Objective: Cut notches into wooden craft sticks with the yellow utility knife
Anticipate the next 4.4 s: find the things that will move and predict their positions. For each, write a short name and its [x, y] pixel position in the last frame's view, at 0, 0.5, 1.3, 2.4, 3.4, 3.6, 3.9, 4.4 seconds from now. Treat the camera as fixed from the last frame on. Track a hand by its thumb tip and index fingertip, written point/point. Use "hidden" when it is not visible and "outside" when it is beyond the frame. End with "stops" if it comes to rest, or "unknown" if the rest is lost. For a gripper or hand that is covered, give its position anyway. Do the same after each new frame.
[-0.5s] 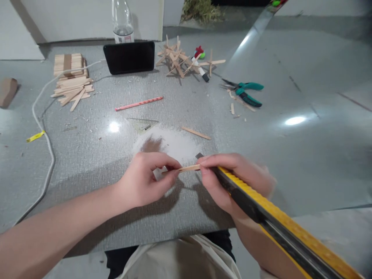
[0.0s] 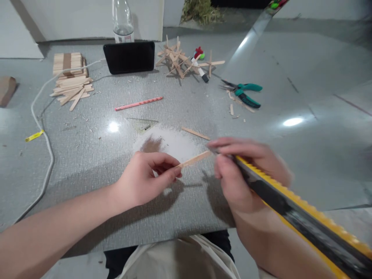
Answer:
yellow utility knife: [261, 215] [251, 211] [195, 164] [196, 168] [194, 168] [194, 169] [200, 162] [202, 162]
wooden craft stick: [191, 161] [185, 148] [178, 133] stops
left hand: [180, 170]/[182, 173] [178, 162]/[177, 163] [169, 151]/[175, 152] stops

